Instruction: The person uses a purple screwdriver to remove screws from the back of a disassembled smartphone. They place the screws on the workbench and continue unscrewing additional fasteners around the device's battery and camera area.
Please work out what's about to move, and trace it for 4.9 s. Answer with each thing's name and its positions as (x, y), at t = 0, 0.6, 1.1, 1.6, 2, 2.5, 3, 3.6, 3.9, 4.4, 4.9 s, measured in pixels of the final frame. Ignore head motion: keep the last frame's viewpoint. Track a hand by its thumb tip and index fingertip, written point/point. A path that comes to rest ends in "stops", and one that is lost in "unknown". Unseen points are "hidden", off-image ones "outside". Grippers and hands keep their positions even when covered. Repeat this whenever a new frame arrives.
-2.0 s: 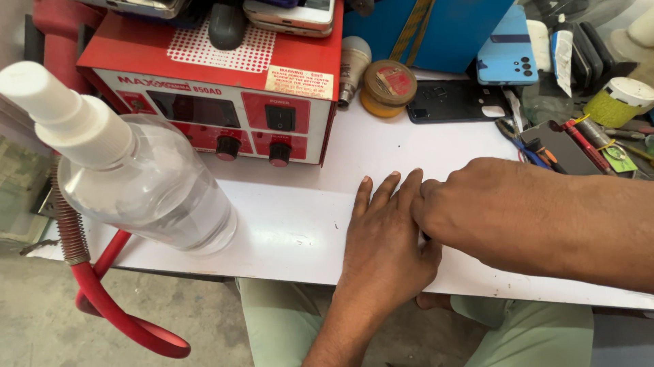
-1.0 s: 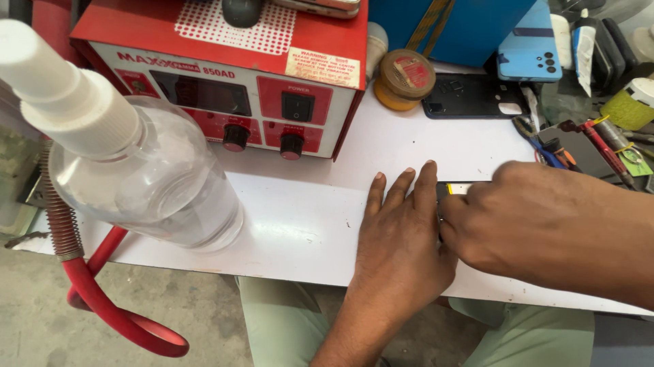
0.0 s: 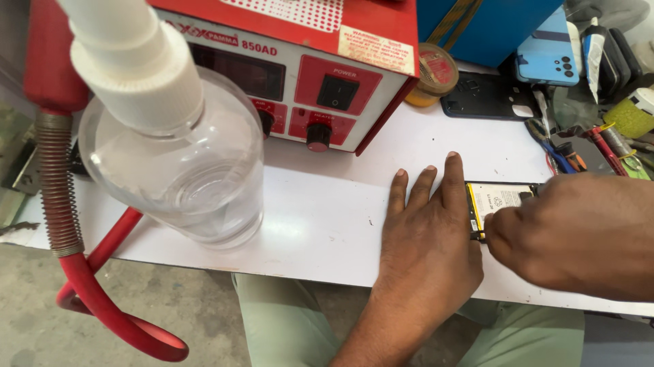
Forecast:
purple precision screwdriver: hidden hidden hidden hidden hidden (612, 142) (566, 65) (485, 81) (479, 81) (548, 120) (532, 194)
left hand: (463, 237)/(447, 156) (451, 245)/(436, 164) (453, 245)/(431, 162) (452, 241)/(460, 182) (476, 247)/(451, 157) (491, 244)/(473, 149) (479, 240)/(464, 141) (478, 235)/(461, 141) (481, 234)/(463, 141) (501, 240)/(486, 146) (483, 239)/(487, 231)
right hand: (548, 253)/(528, 232) (513, 251)/(494, 228) (494, 229)/(502, 232) (506, 255)/(503, 249) (503, 243)/(488, 214) (600, 156)/(582, 122) (562, 73)/(543, 75) (489, 94)/(485, 84) (487, 99)/(480, 95) (548, 134)/(549, 150) (523, 207)/(514, 212)

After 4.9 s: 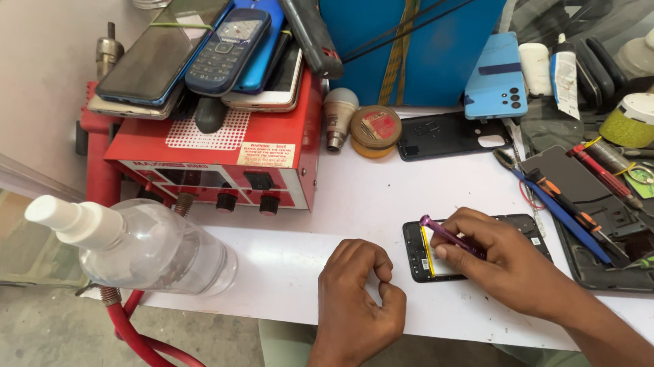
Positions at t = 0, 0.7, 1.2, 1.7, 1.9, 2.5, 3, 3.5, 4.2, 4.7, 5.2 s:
purple precision screwdriver: (450, 236) (412, 204) (409, 206) (410, 205) (409, 206) (410, 204) (485, 182) (467, 196) (452, 207) (442, 213) (435, 203)
left hand: (381, 287)/(378, 280) (395, 299)/(398, 281) (395, 300)/(398, 282) (395, 298)/(398, 282) (394, 298)/(397, 283) (394, 297)/(400, 277) (399, 300)/(410, 254) (404, 263)/(399, 222) (403, 270)/(396, 211) (402, 266)/(398, 213) (421, 229)/(417, 221)
right hand: (437, 251)/(439, 255) (405, 220)/(408, 215) (402, 225)/(406, 218) (404, 224)/(406, 223) (405, 227)/(404, 219) (404, 224)/(407, 222) (480, 178)/(457, 192) (446, 213)/(437, 202) (433, 227)/(430, 216) (418, 226)/(435, 226) (414, 224)/(431, 210)

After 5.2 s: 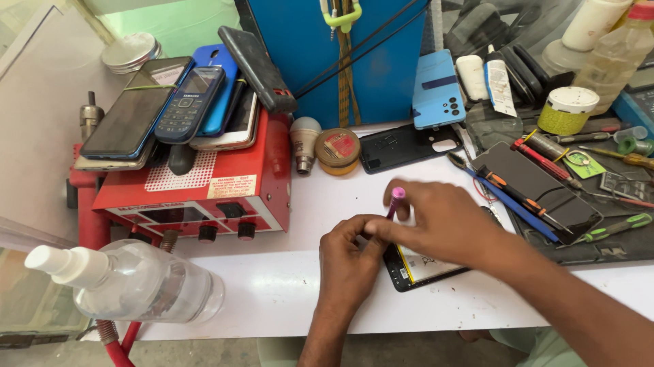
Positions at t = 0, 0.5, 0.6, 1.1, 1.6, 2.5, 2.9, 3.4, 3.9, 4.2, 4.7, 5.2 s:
purple precision screwdriver: (393, 205) (385, 195) (379, 195) (380, 207) (380, 227) hidden hidden hidden (386, 209) (393, 201) (379, 205) (370, 211)
opened black smartphone with exposed white battery: (448, 250) (448, 250) (448, 250) (448, 250) (448, 250) (448, 250) (448, 250) (448, 250) (448, 250) (448, 266) (440, 281) (446, 252)
left hand: (387, 230)/(384, 223) (387, 230)/(382, 219) (384, 229)/(383, 225) (390, 237)/(381, 223) (383, 237)/(383, 233) (378, 227)/(375, 222) (395, 231)/(379, 223) (373, 233)/(377, 230) (387, 230)/(377, 224) (389, 227)/(382, 223) (420, 308)/(357, 216) (433, 279)/(370, 220)
right hand: (376, 226)/(393, 211) (367, 206)/(396, 201) (368, 213)/(384, 191) (363, 215)/(387, 202) (384, 230)/(372, 214) (376, 215)/(393, 199) (379, 224)/(388, 206) (351, 227)/(385, 217) (378, 228)/(379, 213) (383, 220)/(384, 216) (375, 220)/(377, 212) (363, 222)/(385, 217)

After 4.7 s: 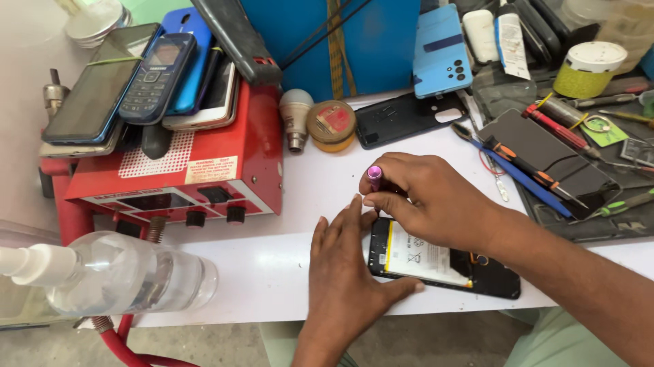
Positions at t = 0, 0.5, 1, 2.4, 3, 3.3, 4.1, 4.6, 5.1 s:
purple precision screwdriver: (375, 182) (365, 189) (440, 114) (392, 116) (365, 120) (371, 117) (401, 176) (388, 198) (414, 154)
opened black smartphone with exposed white battery: (443, 260) (450, 230) stops
left hand: (421, 290)/(353, 195) (436, 259)/(367, 199) (434, 269)/(359, 202) (422, 267)/(363, 200) (419, 268)/(361, 201) (420, 267)/(363, 201) (412, 265)/(355, 196) (406, 263)/(350, 198) (404, 264)/(349, 200)
right hand: (371, 199)/(374, 191) (358, 202)/(382, 196) (435, 99)/(430, 108) (389, 127)/(392, 123) (372, 133)/(374, 127) (368, 131)/(373, 126) (403, 188)/(401, 182) (387, 212)/(380, 204) (403, 164)/(404, 170)

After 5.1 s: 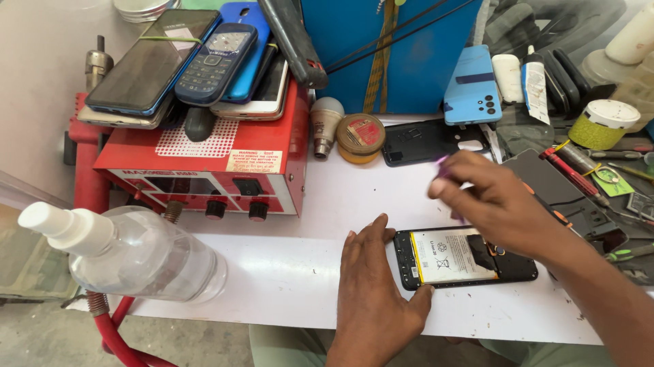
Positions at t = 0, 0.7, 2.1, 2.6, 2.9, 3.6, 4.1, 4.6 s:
purple precision screwdriver: (448, 181) (473, 221) (474, 245) (481, 231) (493, 215) (472, 206) (477, 192) (443, 172)
tiny phone screw: hidden hidden hidden (407, 234) (423, 224) (425, 223) (429, 208) (409, 189)
left hand: (425, 290)/(378, 217) (408, 237)/(405, 237) (393, 230)/(404, 241) (392, 233)/(403, 240) (393, 243)/(391, 241) (437, 299)/(414, 273) (437, 295)/(416, 277) (436, 293)/(413, 283)
right hand: (437, 189)/(433, 196) (471, 224)/(457, 220) (463, 252)/(451, 243) (479, 233)/(459, 229) (493, 219)/(474, 218) (461, 213)/(455, 214) (462, 199)/(457, 201) (434, 178)/(434, 176)

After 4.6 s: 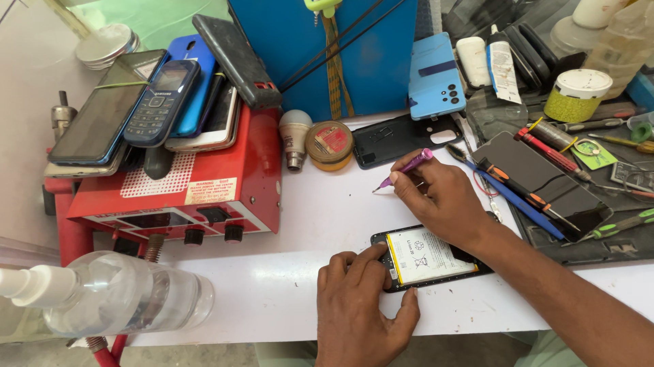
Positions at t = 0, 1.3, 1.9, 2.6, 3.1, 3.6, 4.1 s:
purple precision screwdriver: (405, 170) (429, 159) (438, 156) stops
tiny phone screw: (374, 192) hidden hidden hidden hidden hidden (374, 177)
left hand: (408, 294)/(384, 285) (374, 236)/(364, 218) (368, 179)/(365, 178) (367, 176)/(364, 178) (370, 182)/(366, 182) (362, 172)/(356, 167) (363, 169)/(355, 156)
right hand: (396, 178)/(399, 175) (420, 165)/(417, 163) (425, 162)/(421, 162) (422, 162)/(419, 163) (420, 164)/(417, 165) (422, 163)/(418, 163) (431, 160)/(419, 162)

